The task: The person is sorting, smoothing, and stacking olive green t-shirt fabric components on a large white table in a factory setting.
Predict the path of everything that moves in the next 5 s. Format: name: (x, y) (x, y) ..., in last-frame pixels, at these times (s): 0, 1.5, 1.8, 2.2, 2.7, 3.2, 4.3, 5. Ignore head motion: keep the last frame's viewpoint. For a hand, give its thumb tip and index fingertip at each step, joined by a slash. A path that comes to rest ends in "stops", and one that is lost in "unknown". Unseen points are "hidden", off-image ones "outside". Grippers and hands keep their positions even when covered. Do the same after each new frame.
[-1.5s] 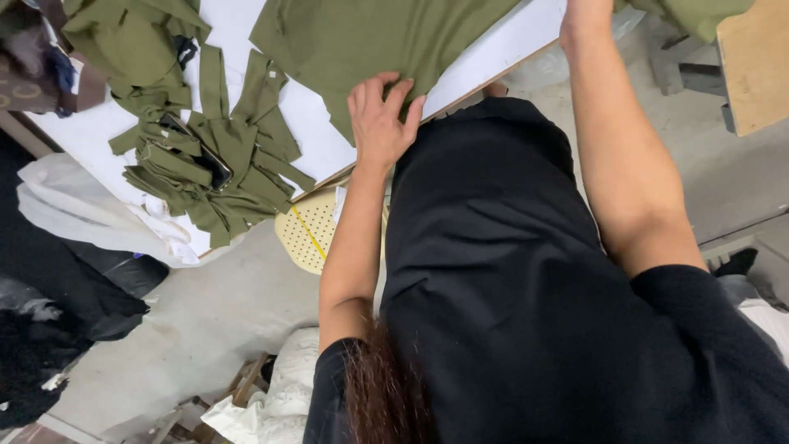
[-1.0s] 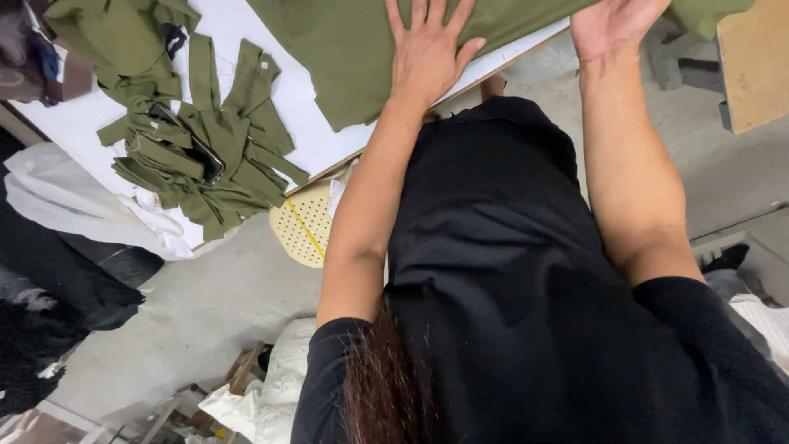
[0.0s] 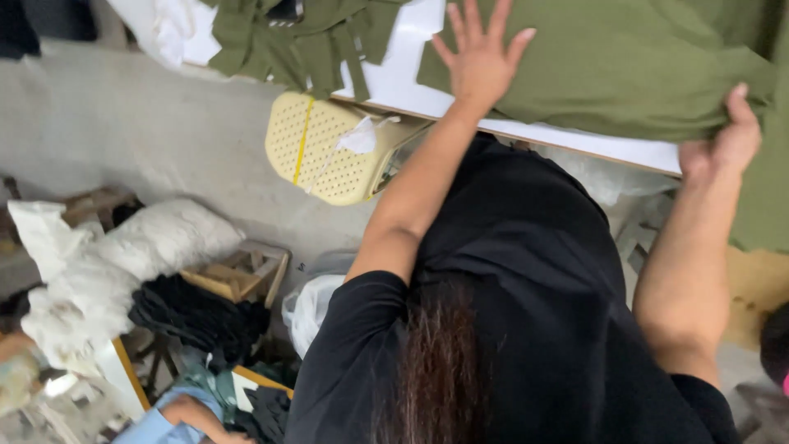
olive green t-shirt body panels: (598, 68) outside stops
bundle of olive green fabric strips: (247, 25) (247, 25) (213, 7) (205, 29) outside (469, 31) (464, 61) (484, 84)
right hand: (732, 83)/(727, 69) (512, 35)/outside (511, 42)/(546, 4) (515, 47)/(548, 8) (416, 50)/(414, 29) outside (538, 70)/(493, 35) (492, 77)/(504, 63)

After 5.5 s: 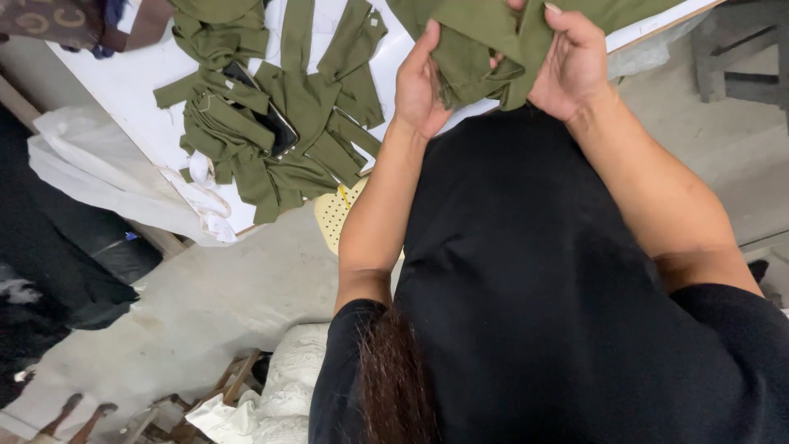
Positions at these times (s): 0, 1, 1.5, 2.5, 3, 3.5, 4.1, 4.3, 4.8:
bundle of olive green fabric strips: (487, 52) (486, 47) (465, 27) (216, 205) (224, 152) stops
short olive green cuff pieces: hidden hidden hidden hidden hidden hidden (398, 55) (397, 45) (396, 38)
left hand: (437, 24)/(475, 11) (450, 49)/(453, 33) (484, 49)/(465, 21) (220, 203)/(223, 202) (219, 164)/(203, 172) unknown
right hand: (549, 10)/(508, 8) (544, 5)/outside (486, 7)/(443, 16) (484, 10)/(468, 10) (489, 18)/(478, 12) (474, 36)/(466, 29) (422, 27)/(425, 28) (432, 12)/(432, 13) (425, 17)/(416, 14)

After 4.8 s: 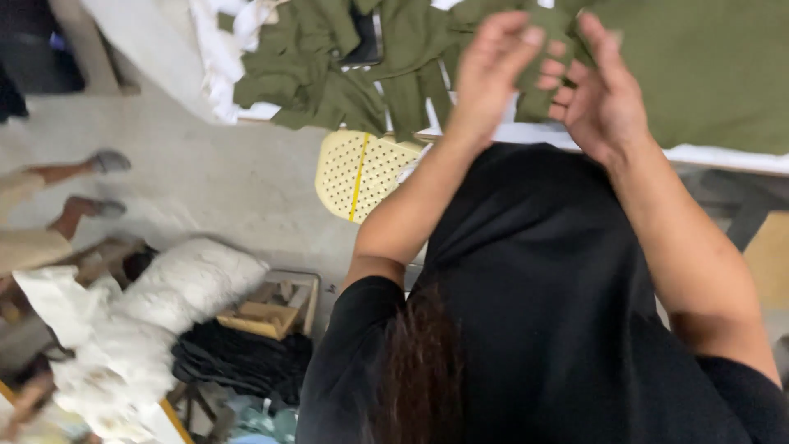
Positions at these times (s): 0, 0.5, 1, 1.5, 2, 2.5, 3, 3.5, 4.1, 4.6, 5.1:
short olive green cuff pieces: (561, 37) (553, 51) (568, 42) (584, 66) (605, 56) (658, 63) (650, 70) (646, 69) (640, 72) stops
left hand: (534, 36)/(527, 20) (531, 88)/(496, 43) (392, 69)/(386, 57) (310, 52)/(270, 60) (287, 30)/(278, 27) (360, 6)/(341, 8) (355, 20)/(333, 21) (346, 16)/(337, 18) (300, 58)/(290, 52) (321, 89)/(311, 82) (303, 16)/(287, 9)
right hand: (612, 39)/(589, 28) (593, 21)/(567, 24) (595, 17)/(571, 27) (590, 41)/(578, 40) (620, 20)/(605, 15) (670, 14)/(674, 30) (667, 21)/(666, 22) (666, 25)/(668, 15) (661, 30)/(659, 24) (660, 34)/(658, 29) (657, 32)/(655, 30)

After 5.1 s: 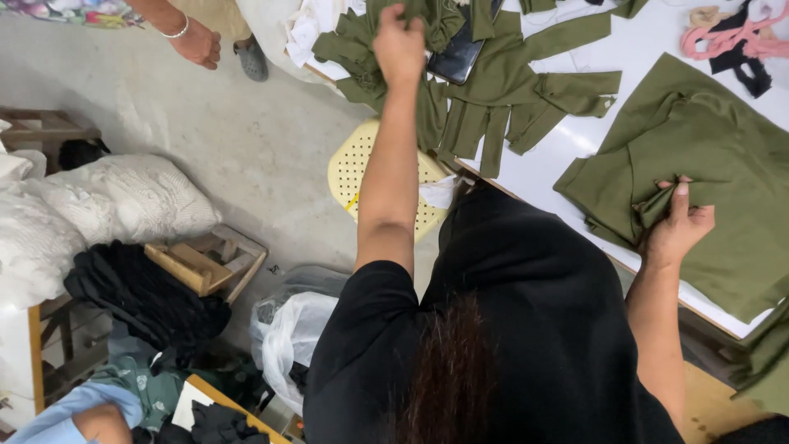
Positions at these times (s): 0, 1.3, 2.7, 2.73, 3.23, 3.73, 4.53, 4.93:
olive green t-shirt body panels: (709, 173) (709, 173) (709, 173) (709, 173) (709, 173) (709, 173) (709, 173) (745, 250)
short olive green cuff pieces: (657, 205) (677, 191) outside outside outside outside stops
right hand: (686, 183)/(683, 180) (700, 187)/(682, 180) (740, 261)/(713, 212) (739, 260)/(716, 213) (737, 273)/(768, 283) (685, 249)/(734, 257) (726, 302)/(733, 316) (737, 302)/(738, 295)

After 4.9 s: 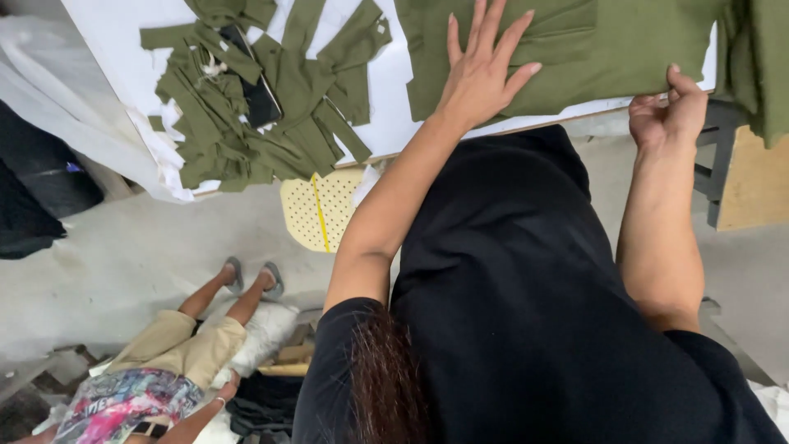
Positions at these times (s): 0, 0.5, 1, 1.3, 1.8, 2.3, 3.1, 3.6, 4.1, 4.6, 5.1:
olive green t-shirt body panels: (567, 49) (610, 41) (683, 30) (683, 30) (683, 30) (683, 30) (683, 30) (683, 30) (683, 30) (751, 61) (683, 75)
long olive green fabric band: hidden hidden hidden outside outside outside (561, 50) (561, 55) (552, 45) (571, 42) (571, 42)
left hand: (538, 66)/(530, 17) (556, 65)/(546, 5) (553, 68)/(545, 8) (551, 70)/(544, 10) (553, 73)/(537, 5) (698, 86)/outside (428, 78)/(419, 54) (385, 63)/(372, 45) (379, 59)/(365, 37) (554, 70)/(534, 20) (548, 72)/(535, 21)
right hand: (670, 65)/(670, 56) (721, 31)/(693, 14) (745, 43)/(786, 30) outside outside outside (690, 35)/(698, 20) (719, 20)/(724, 5) unknown

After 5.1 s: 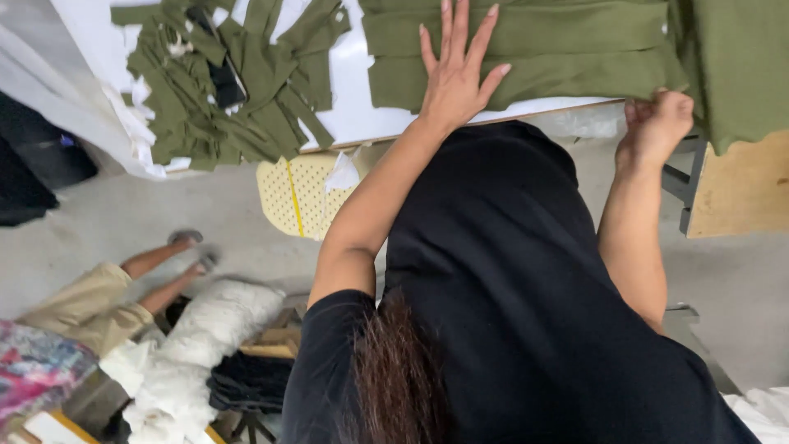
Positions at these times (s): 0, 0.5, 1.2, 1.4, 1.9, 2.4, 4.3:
olive green t-shirt body panels: (524, 52) (391, 93) (346, 90) (346, 90) (288, 110) (233, 182) hidden
left hand: (507, 62)/(492, 10) (479, 70)/(469, 25) (355, 47)/(390, 39) (384, 55)/(387, 44) (363, 54)/(361, 49) (356, 133)/(344, 98) outside
right hand: (658, 93)/(661, 95) (686, 12)/outside (452, 32)/outside (471, 33)/(508, 10) (456, 39)/outside (439, 54)/(416, 5) (438, 46)/outside

